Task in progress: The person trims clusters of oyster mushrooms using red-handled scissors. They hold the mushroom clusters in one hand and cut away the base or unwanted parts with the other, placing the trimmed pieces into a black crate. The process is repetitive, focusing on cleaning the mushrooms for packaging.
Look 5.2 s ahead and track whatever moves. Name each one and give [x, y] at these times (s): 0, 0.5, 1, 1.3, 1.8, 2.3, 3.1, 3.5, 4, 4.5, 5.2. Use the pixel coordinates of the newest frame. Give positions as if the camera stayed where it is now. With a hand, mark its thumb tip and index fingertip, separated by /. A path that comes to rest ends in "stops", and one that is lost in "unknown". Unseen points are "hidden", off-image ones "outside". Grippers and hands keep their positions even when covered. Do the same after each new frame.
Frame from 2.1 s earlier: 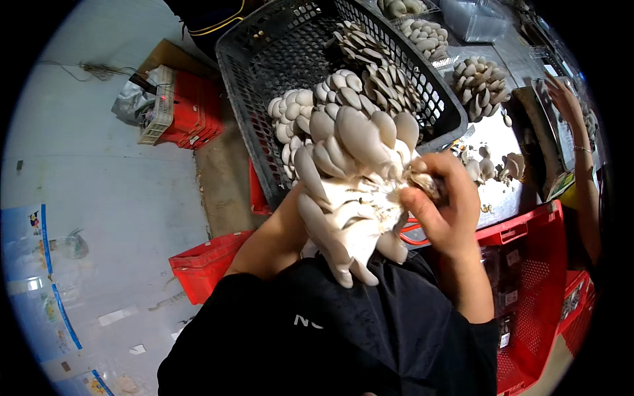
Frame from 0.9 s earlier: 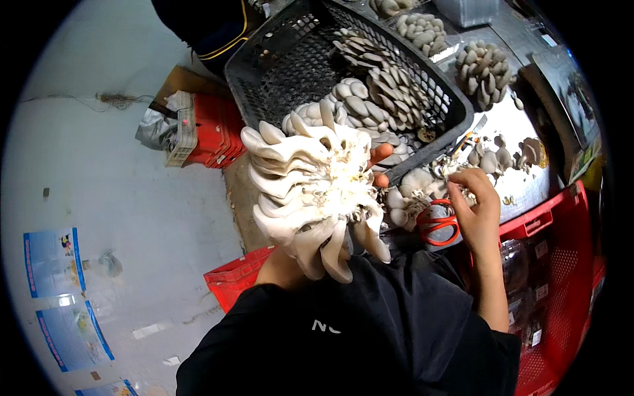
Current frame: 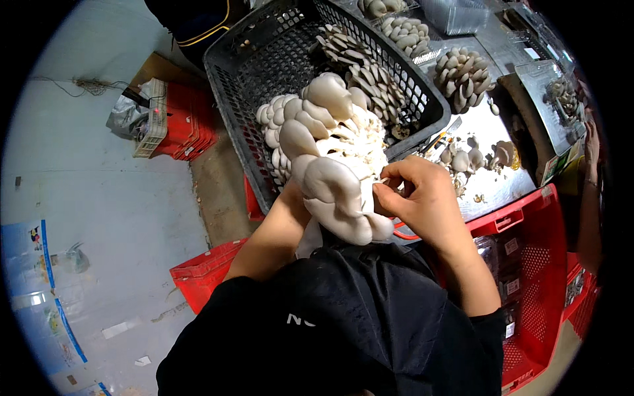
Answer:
large grey oyster mushroom cluster: [335, 158] [350, 168] [383, 168] [414, 188] [501, 136] [508, 137] [525, 217] [521, 210] [513, 172] [501, 164] [487, 138]
small brownish mushroom bunch: [503, 154] [503, 154] [503, 154] [503, 154] hidden hidden [506, 157] [483, 103] [491, 108] [491, 108] hidden
left hand: [347, 198]/[351, 204] [362, 205]/[376, 193] [371, 197]/[392, 194] [412, 192]/[428, 180] [495, 117]/[495, 117] [508, 101]/[503, 107] [495, 179]/[499, 176] [485, 132]/[486, 123] [492, 127]/[501, 145] [490, 125]/[486, 134] [282, 46]/[290, 39]
right hand: [384, 187]/[389, 181] [418, 189]/[418, 186] [422, 198]/[406, 179] [438, 217]/[442, 210] [531, 149]/[512, 132] [538, 145]/[518, 127] [548, 238]/[539, 210] [542, 236]/[534, 206] [540, 178]/[522, 161] [522, 175]/[526, 167] [472, 87]/[465, 91]

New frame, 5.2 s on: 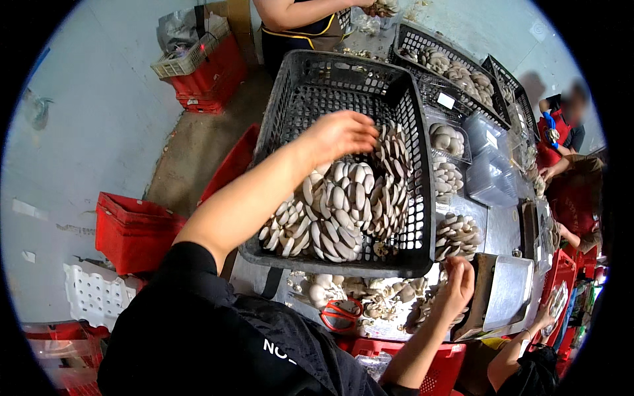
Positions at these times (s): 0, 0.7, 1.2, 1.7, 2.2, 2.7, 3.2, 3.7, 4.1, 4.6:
beige oyster mushroom cluster: [392, 153] [388, 144] [391, 147] [389, 143] [386, 139] [386, 135] [375, 128] [369, 113] [365, 95] [378, 258]
left hand: [363, 123]/[372, 121] [378, 144]/[387, 140] [382, 122]/[389, 137] [383, 115]/[394, 130] [381, 132]/[387, 136] [384, 128]/[395, 141] [366, 124]/[383, 131] [366, 115]/[387, 121] [375, 98]/[384, 100] [371, 203]/[392, 229]
right hand: [460, 262]/[453, 260] [442, 234]/[439, 237] [442, 235]/[438, 237] [442, 233]/[437, 236] [423, 201]/[422, 202] [397, 150]/[413, 135] [380, 144]/[396, 135] [366, 135]/[382, 122] [362, 167]/[369, 144] [387, 254]/[379, 240]

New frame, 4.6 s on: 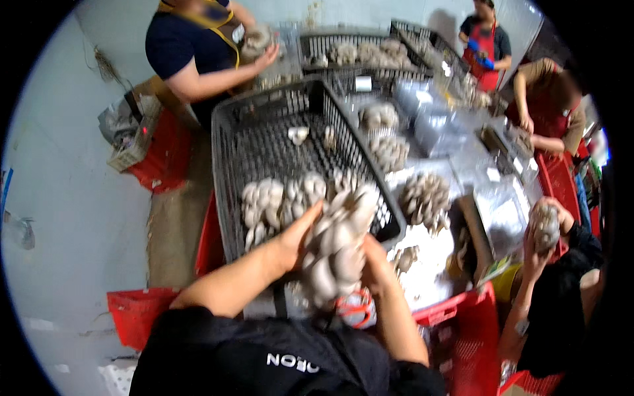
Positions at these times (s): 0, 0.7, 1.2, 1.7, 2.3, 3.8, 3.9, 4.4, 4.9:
beige oyster mushroom cluster: [339, 243] [332, 253] [308, 252] [285, 244] [327, 273] [295, 259] [302, 260] [308, 259] [311, 248]
red-handled scissors: [355, 309] [355, 309] [353, 298] [396, 311] [364, 284] [365, 319] [353, 314] [350, 307] [360, 311]
left hand: [322, 202]/[352, 216] [277, 251]/[321, 226] [259, 260]/[300, 234] [244, 262]/[284, 230] [307, 295]/[320, 246] [291, 243]/[315, 241] [291, 244]/[316, 242] [296, 247]/[314, 240] [292, 243]/[312, 236]
right hand: [357, 238]/[348, 230] [384, 279]/[380, 252] [348, 310]/[349, 302] [386, 310]/[391, 291] [346, 270]/[357, 259] [350, 322]/[364, 299] [340, 318]/[356, 295] [346, 308]/[357, 281] [347, 315]/[362, 287]

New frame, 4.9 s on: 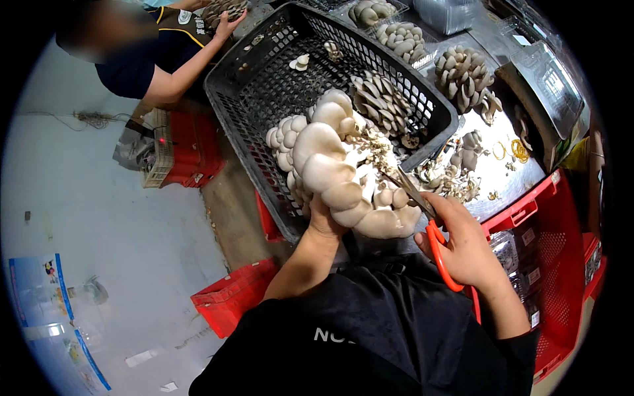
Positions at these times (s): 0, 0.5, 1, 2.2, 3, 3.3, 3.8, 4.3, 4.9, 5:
beige oyster mushroom cluster: [354, 168] [344, 179] [352, 172] [387, 166] [382, 193] [374, 177] [372, 191] [380, 212] [378, 196] [379, 195]
red-handled scissors: [434, 228] [427, 232] [446, 214] [454, 201] [455, 180] [457, 188] [445, 197] [453, 229] [466, 202] [456, 215]
left hand: [328, 169]/[352, 155] [347, 179]/[373, 168] [341, 168]/[363, 154] [356, 146]/[396, 148] [354, 150]/[387, 146] [340, 135]/[374, 134] [338, 144]/[379, 135] [365, 162]/[399, 163] [343, 142]/[384, 150] [351, 143]/[387, 153]
right hand: [420, 237]/[427, 197] [432, 235]/[431, 213] [439, 214]/[447, 184] [457, 200]/[454, 172] [440, 182]/[447, 154] [443, 192]/[451, 170] [432, 208]/[438, 169] [439, 224]/[446, 204] [461, 218]/[459, 199] [459, 211]/[456, 191]

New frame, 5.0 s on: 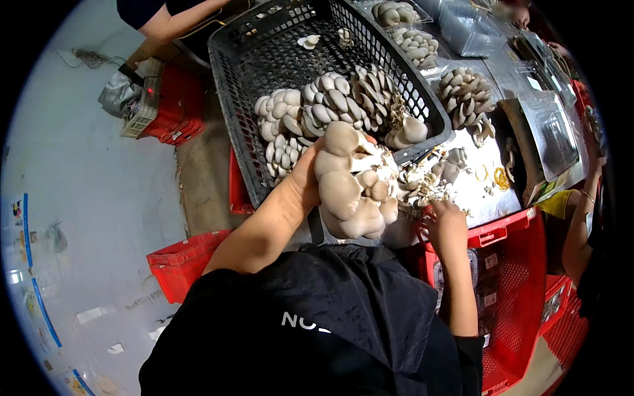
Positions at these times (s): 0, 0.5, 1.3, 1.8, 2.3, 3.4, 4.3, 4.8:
beige oyster mushroom cluster: [355, 181] [362, 191] [371, 198] [377, 198] [367, 200] [367, 209] [371, 207] [361, 206]
red-handled scissors: [426, 220] hidden hidden [430, 234] stops
left hand: [339, 124]/[371, 143] [359, 139]/[386, 151] [374, 143]/[395, 154] [382, 144]/[397, 153] [374, 146]/[390, 154] [383, 172]/[405, 171] [398, 160]/[414, 176] [384, 148]/[404, 169]
right hand: [429, 216]/[431, 196] [395, 204]/[399, 191] [413, 210]/[421, 196] [413, 201]/[413, 192] [400, 208]/[404, 188] [400, 234]/[402, 198] [403, 231]/[417, 207] [394, 225]/[404, 194]

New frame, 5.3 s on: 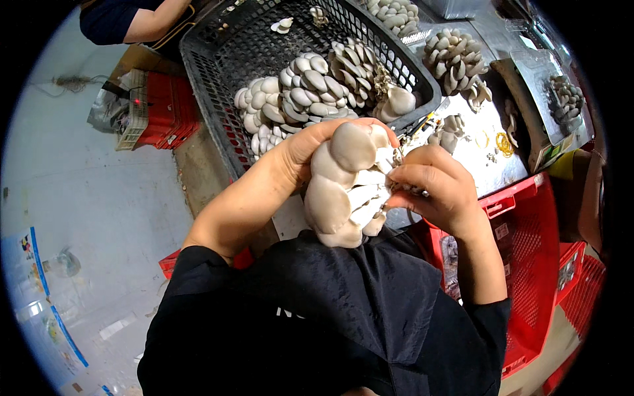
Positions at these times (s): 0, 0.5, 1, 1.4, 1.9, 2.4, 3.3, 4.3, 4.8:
beige oyster mushroom cluster: [349, 184] [345, 175] [359, 176] [356, 182] [357, 182] [359, 187] [355, 166] [388, 137] [360, 110]
left hand: [369, 121]/[396, 143] [348, 120]/[378, 120] [359, 179]/[376, 135] [353, 190]/[370, 141] [355, 194]/[373, 151] [358, 193]/[377, 154] [336, 106]/[387, 122] [388, 169]/[404, 88] [343, 88]/[360, 67]
right hand: [391, 200]/[399, 179] [415, 173]/[427, 166] [389, 166]/[395, 147] [384, 163]/[390, 154] [381, 165]/[386, 160] [381, 171]/[389, 166] [421, 161]/[412, 130] [410, 161]/[396, 143] [412, 165]/[415, 112]

